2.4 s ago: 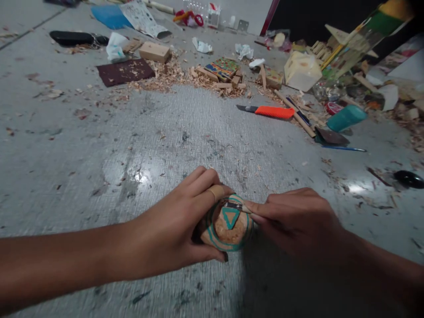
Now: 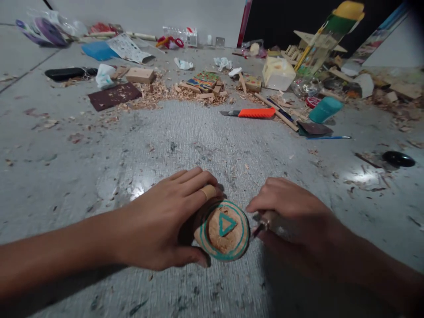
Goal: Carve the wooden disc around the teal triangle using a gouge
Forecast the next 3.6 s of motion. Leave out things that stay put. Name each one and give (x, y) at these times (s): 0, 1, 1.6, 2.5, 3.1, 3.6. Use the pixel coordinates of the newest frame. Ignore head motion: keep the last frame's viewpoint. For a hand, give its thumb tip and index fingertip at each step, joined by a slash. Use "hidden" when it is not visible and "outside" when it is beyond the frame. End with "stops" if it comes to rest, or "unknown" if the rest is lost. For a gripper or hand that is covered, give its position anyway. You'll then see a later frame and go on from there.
wooden disc with teal triangle: (225, 230) (225, 236) (222, 238) (224, 240) (224, 231) (225, 223)
wood-handled gouge: (266, 222) (277, 186) (250, 243) (254, 175) (265, 165) (264, 170)
left hand: (219, 271)/(227, 203) (216, 268)/(226, 210) (208, 265)/(224, 217) (211, 272)/(221, 215) (212, 267)/(221, 207) (217, 261)/(225, 202)
right hand: (255, 222)/(247, 218) (259, 184)/(248, 180) (246, 227)/(241, 228) (256, 189)/(234, 179) (263, 183)/(241, 176) (262, 181)/(253, 142)

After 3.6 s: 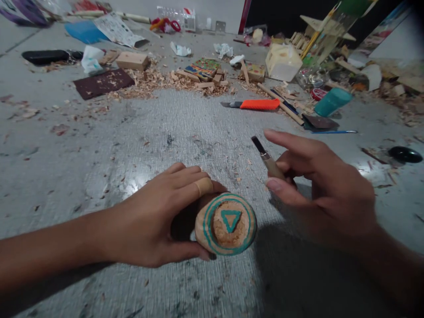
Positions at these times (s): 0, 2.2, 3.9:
wooden disc with teal triangle: (228, 224) (224, 243) (221, 236)
wood-handled gouge: (272, 166) (244, 251) (254, 250)
left hand: (219, 266)/(227, 201) (211, 271)/(231, 214) (209, 270)/(232, 208)
right hand: (268, 178)/(261, 134) (265, 252)/(263, 267) (253, 247)/(251, 253)

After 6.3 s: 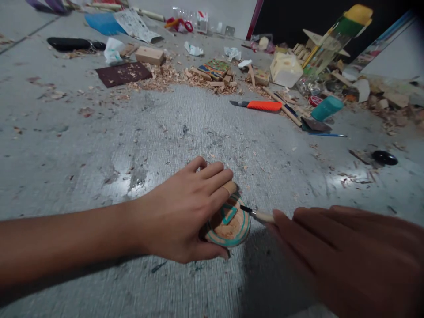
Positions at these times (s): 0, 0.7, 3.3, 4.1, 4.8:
left hand: (233, 257)/(228, 202) (226, 243)/(234, 210) (227, 246)/(228, 208) (227, 246)/(229, 205) (229, 245)/(233, 206)
right hand: (297, 232)/(273, 228) (287, 232)/(270, 237) (268, 236)/(272, 238) (273, 221)/(280, 233) (283, 242)/(273, 248)

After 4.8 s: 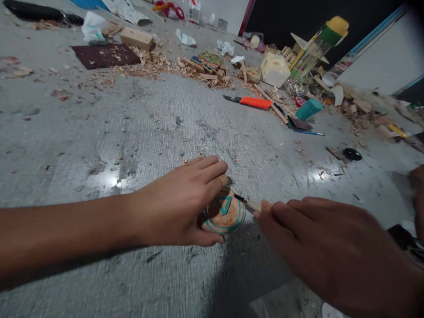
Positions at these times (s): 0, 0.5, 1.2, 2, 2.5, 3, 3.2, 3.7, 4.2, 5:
wooden disc with teal triangle: (225, 211) (224, 209) (224, 210) (224, 210) (225, 207) (226, 203) (234, 196) stops
wood-handled gouge: (257, 208) (257, 207) (259, 200) (260, 192) (255, 165) (266, 162) (268, 177) (265, 178) (261, 185) (253, 185)
right hand: (274, 223)/(265, 231) (260, 210)/(268, 228) (264, 203)/(282, 215) (262, 187)/(270, 201) (253, 168)/(257, 168) (266, 167)/(267, 168) (272, 174)/(276, 178) (263, 177)/(269, 182) (281, 197)/(263, 192) (263, 186)/(265, 200)

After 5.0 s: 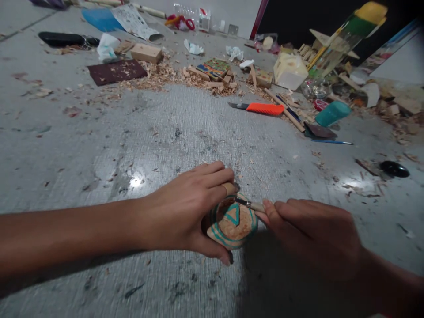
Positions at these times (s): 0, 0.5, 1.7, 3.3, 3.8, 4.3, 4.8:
wooden disc with teal triangle: (234, 222) (231, 219) (232, 220) (232, 217) (232, 215) stops
wood-handled gouge: (257, 208) (269, 206) (261, 201) (262, 199) (263, 199) (261, 198) (255, 195)
left hand: (240, 266)/(236, 204) (236, 264)/(227, 205) (236, 263)/(235, 200) (234, 256)/(237, 197) (232, 251)/(232, 199) (233, 259)/(229, 198) (238, 254)/(230, 205)
right hand: (267, 211)/(271, 227) (275, 209)/(281, 214) (269, 199)/(291, 221) (269, 196)/(278, 207) (275, 190)/(282, 205) (270, 192)/(282, 208) (264, 189)/(275, 209)

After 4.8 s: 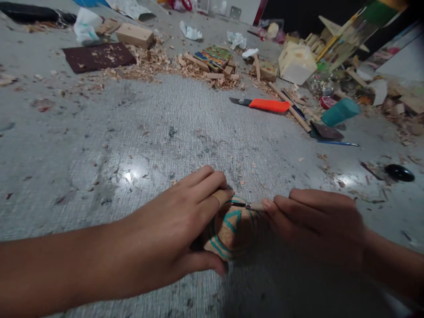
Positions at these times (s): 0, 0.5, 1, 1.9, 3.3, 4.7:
wooden disc with teal triangle: (232, 229) (232, 231) (232, 229) (228, 232) (221, 222) (223, 225)
wood-handled gouge: (258, 207) (264, 209) (258, 205) (251, 209) (249, 253) (246, 263)
left hand: (240, 280)/(231, 219) (231, 277)/(229, 211) (232, 283)/(231, 213) (214, 258)/(238, 210) (220, 178)/(212, 191) (228, 177)/(226, 182)
right hand: (270, 202)/(281, 223) (273, 200)/(288, 216) (264, 197)/(279, 215) (259, 204)/(265, 209) (252, 241)/(229, 239) (246, 245)/(232, 244)

